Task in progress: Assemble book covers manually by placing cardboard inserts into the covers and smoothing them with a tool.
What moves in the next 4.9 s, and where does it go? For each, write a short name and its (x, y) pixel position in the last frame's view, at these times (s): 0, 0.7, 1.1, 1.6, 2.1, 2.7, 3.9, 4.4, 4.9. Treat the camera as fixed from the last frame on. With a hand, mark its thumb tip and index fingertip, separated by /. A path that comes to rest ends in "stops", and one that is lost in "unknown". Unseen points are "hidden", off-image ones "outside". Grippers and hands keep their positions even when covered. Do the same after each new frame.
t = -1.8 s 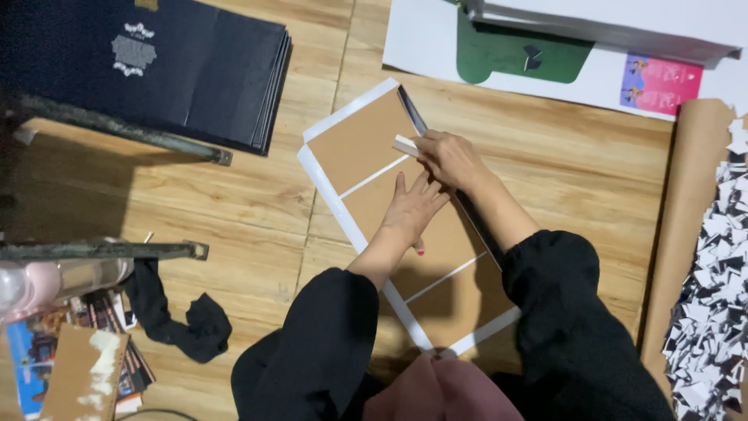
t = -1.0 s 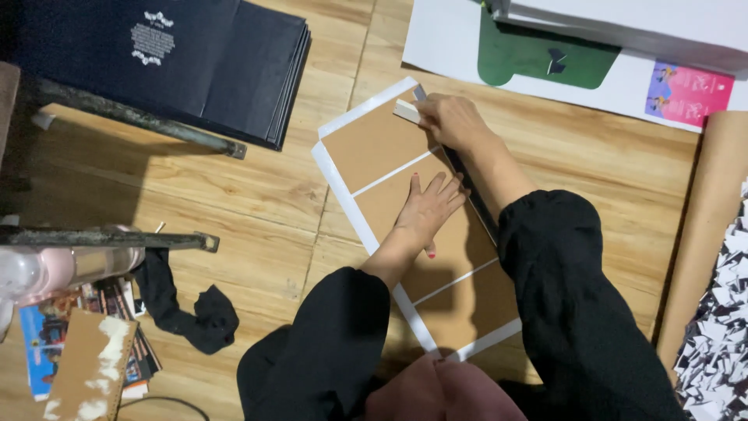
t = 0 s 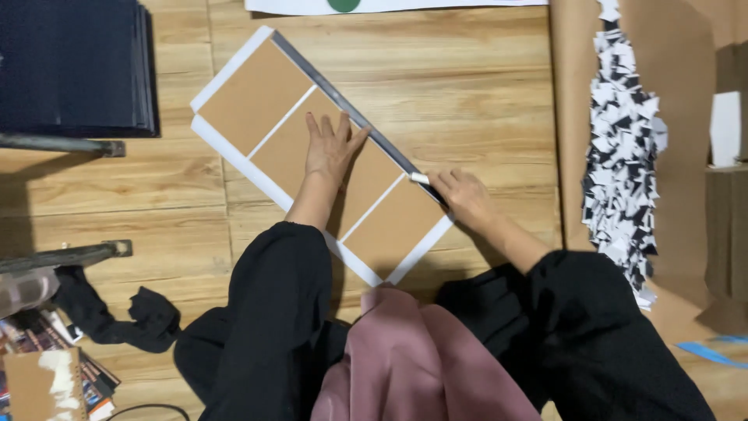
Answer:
navy book cover with three cardboard inserts: (326, 161) (330, 161) (327, 159) (329, 155) (325, 164) (326, 160) (331, 163) (326, 160) (378, 97)
flat white smoothing tool: (422, 179) (376, 137) (442, 196) (355, 103) (264, 33) (419, 198) (446, 215) (561, 190) (547, 203)
left hand: (338, 179)/(370, 125) (341, 192)/(356, 120) (341, 195)/(356, 121) (342, 192)/(341, 102) (344, 193)/(342, 114) (333, 193)/(362, 126) (368, 168)/(397, 143) (358, 155)/(376, 136) (318, 91)/(290, 56)
right hand: (441, 188)/(427, 177) (394, 141)/(380, 131) (454, 205)/(444, 194) (369, 102)/(357, 97) (303, 39)/(274, 28) (435, 201)/(424, 196) (466, 211)/(460, 209) (548, 196)/(582, 177) (529, 203)/(483, 154)

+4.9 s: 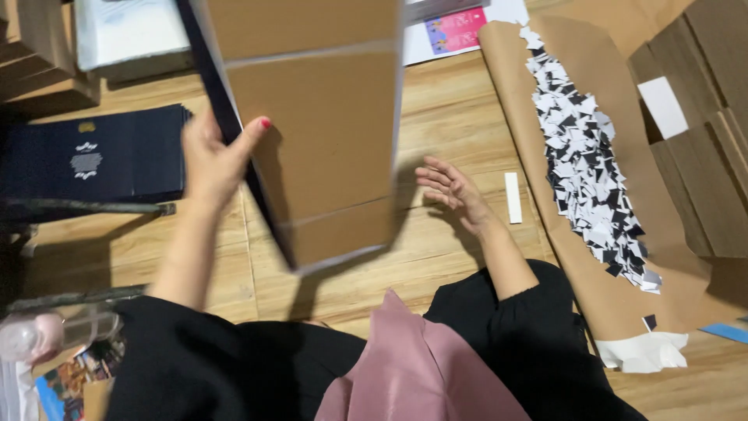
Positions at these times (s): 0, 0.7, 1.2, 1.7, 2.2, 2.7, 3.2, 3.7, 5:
navy book cover with three cardboard inserts: (310, 123) (317, 230) (319, 231) (311, 234) (313, 229) (314, 232) (310, 229) (307, 233) (311, 236)
flat white smoothing tool: (513, 198) (513, 198) (513, 198) (513, 198) (509, 189) (370, 204) (390, 226) (330, 170) (266, 151)
left hand: (267, 124)/(247, 107) (316, 236)/(276, 218) (347, 207)/(356, 198) (350, 238)/(349, 205) (351, 236)/(350, 206) (350, 235)/(348, 208) (346, 234)/(339, 201) (345, 230)/(329, 196) (341, 231)/(329, 208)
right hand: (456, 185)/(427, 161) (379, 230)/(391, 202) (379, 227)/(377, 207) (390, 247)/(380, 234) (508, 196)/(518, 193) (381, 208)/(378, 207) (392, 231)/(390, 224) (336, 180)/(336, 179) (273, 155)/(276, 149)

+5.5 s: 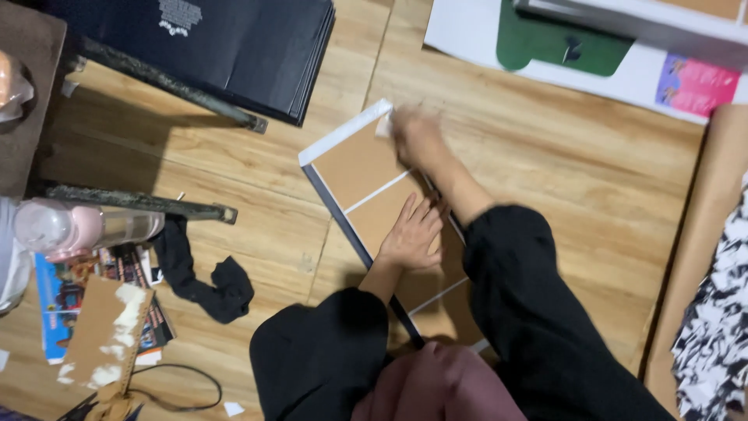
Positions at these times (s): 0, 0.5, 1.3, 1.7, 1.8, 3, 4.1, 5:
flat white smoothing tool: (386, 126) (425, 182) (464, 253) (486, 243) (486, 264) (408, 146) (666, 321) (668, 304)
left hand: (441, 251)/(447, 213) (444, 248)/(445, 217) (454, 254)/(456, 205) (452, 253)/(466, 235) (448, 251)/(464, 235) (445, 261)/(447, 258) (441, 258)/(461, 218) (480, 280)/(505, 246)
right hand: (394, 141)/(395, 131) (427, 186)/(436, 182) (458, 255)/(468, 254) (484, 246)/(490, 243) (485, 262)/(490, 261) (414, 149)/(417, 150) (534, 308)/(555, 293) (641, 304)/(656, 309)

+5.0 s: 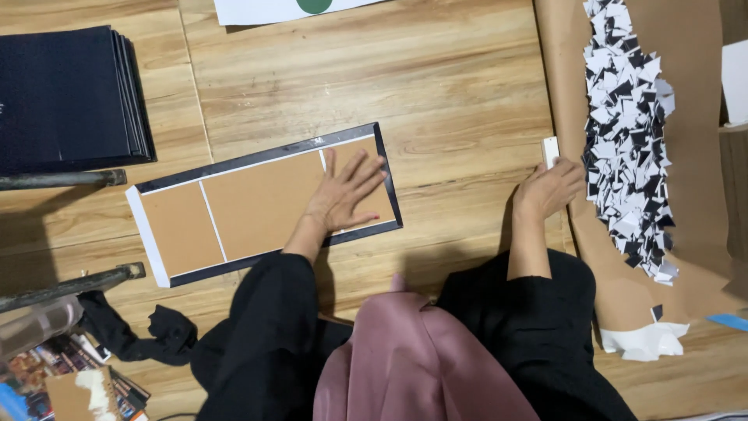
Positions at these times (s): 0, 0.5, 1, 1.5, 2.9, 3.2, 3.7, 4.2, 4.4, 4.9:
navy book cover with three cardboard inserts: (267, 207) (264, 209) (264, 208) (264, 210) (269, 212) (266, 208) (269, 206) (275, 197) (278, 196) (271, 204)
flat white smoothing tool: (552, 157) (405, 148) (393, 193) (377, 136) (393, 244) (457, 179) (463, 178) (462, 173) (462, 173) (390, 180)
left hand: (378, 217)/(387, 177) (378, 216)/(388, 176) (378, 217)/(381, 176) (375, 220)/(382, 171) (360, 226)/(385, 153) (366, 221)/(395, 205) (378, 242)/(405, 216) (386, 237)/(407, 216) (387, 237)/(407, 216) (383, 237)/(390, 223)
right hand: (543, 169)/(557, 166) (413, 156)/(421, 148) (399, 203)/(401, 200) (386, 150)/(384, 137) (401, 248)/(395, 238) (454, 181)/(464, 172) (460, 180)/(470, 170) (458, 176)/(468, 166) (459, 176)/(468, 166) (388, 190)/(388, 177)

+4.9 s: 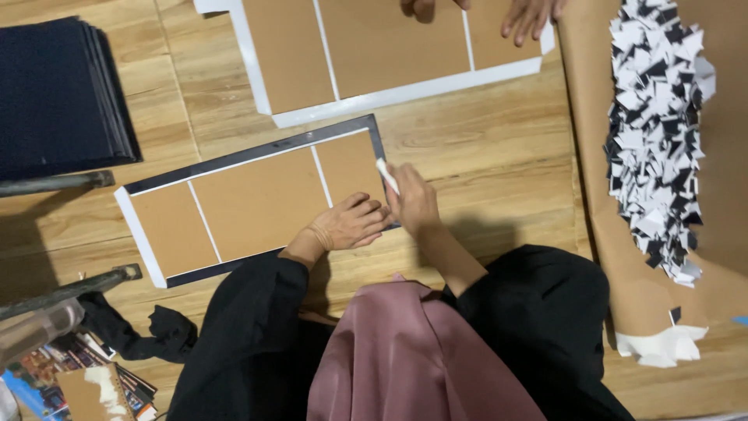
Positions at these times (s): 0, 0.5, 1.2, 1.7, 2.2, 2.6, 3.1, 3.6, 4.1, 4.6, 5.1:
navy book cover with three cardboard inserts: (262, 202) (261, 203) (258, 207) (237, 203) (306, 167) (312, 220) (296, 226) (297, 222) (286, 235) (279, 245) (278, 241)
flat white smoothing tool: (387, 175) (383, 189) (386, 238) (519, 204) (536, 208) (536, 208) (536, 208) (536, 208) (516, 206) (385, 161) (407, 230)
left hand: (380, 236)/(388, 220) (378, 236)/(378, 224) (374, 217)/(393, 191) (341, 182)/(340, 191) outside (206, 243)/(163, 236) (391, 186)/(375, 148) (402, 193)/(423, 166) (407, 224)/(406, 182) (396, 234)/(398, 204) (393, 226)/(392, 194)
right hand: (385, 185)/(386, 171) (386, 195)/(385, 185) (388, 247)/(388, 238) (497, 218)/(527, 198) (559, 185)/(488, 172) (425, 197)/(439, 175) (418, 207)/(426, 181) (479, 184)/(502, 173) (503, 206)/(523, 196) (397, 167)/(398, 158) (420, 234)/(415, 225)

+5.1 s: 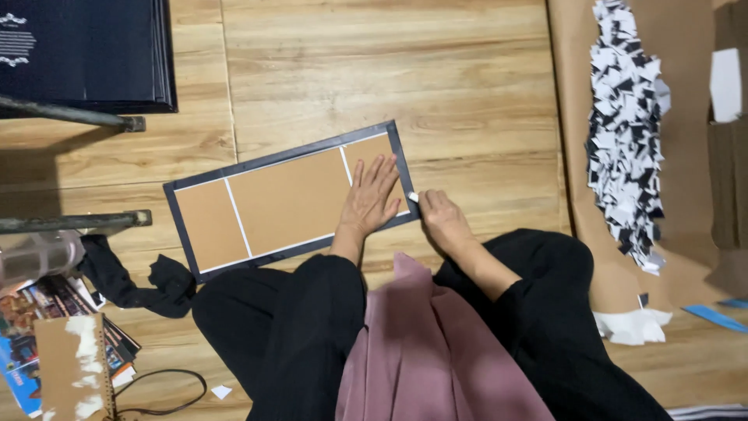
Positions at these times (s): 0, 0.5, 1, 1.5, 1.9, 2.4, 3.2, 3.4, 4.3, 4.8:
navy book cover with three cardboard inserts: (293, 201) (295, 197) (298, 203) (297, 205) (299, 207) (295, 200) (301, 191) (301, 191) (301, 191) (300, 170)
flat white smoothing tool: (415, 198) (423, 196) (390, 144) (422, 227) (381, 119) (415, 236) (550, 204) (574, 217) (492, 307) (447, 163)
left hand: (401, 198)/(402, 169) (404, 213)/(403, 174) (401, 212)/(383, 165) (401, 215)/(383, 167) (398, 211)/(383, 166) (379, 197)/(366, 173) (344, 268)/(346, 242) (216, 265)/(220, 250) outside/(36, 414) (217, 235)/(186, 234)
right hand: (425, 207)/(421, 198) (420, 201)/(425, 197) (397, 153)/(403, 152) (424, 229)/(430, 226) (393, 125)/(396, 127) (418, 237)/(423, 228) (527, 179)/(523, 178) (534, 197)/(521, 179) (470, 273)/(463, 268) (433, 168)/(439, 161)

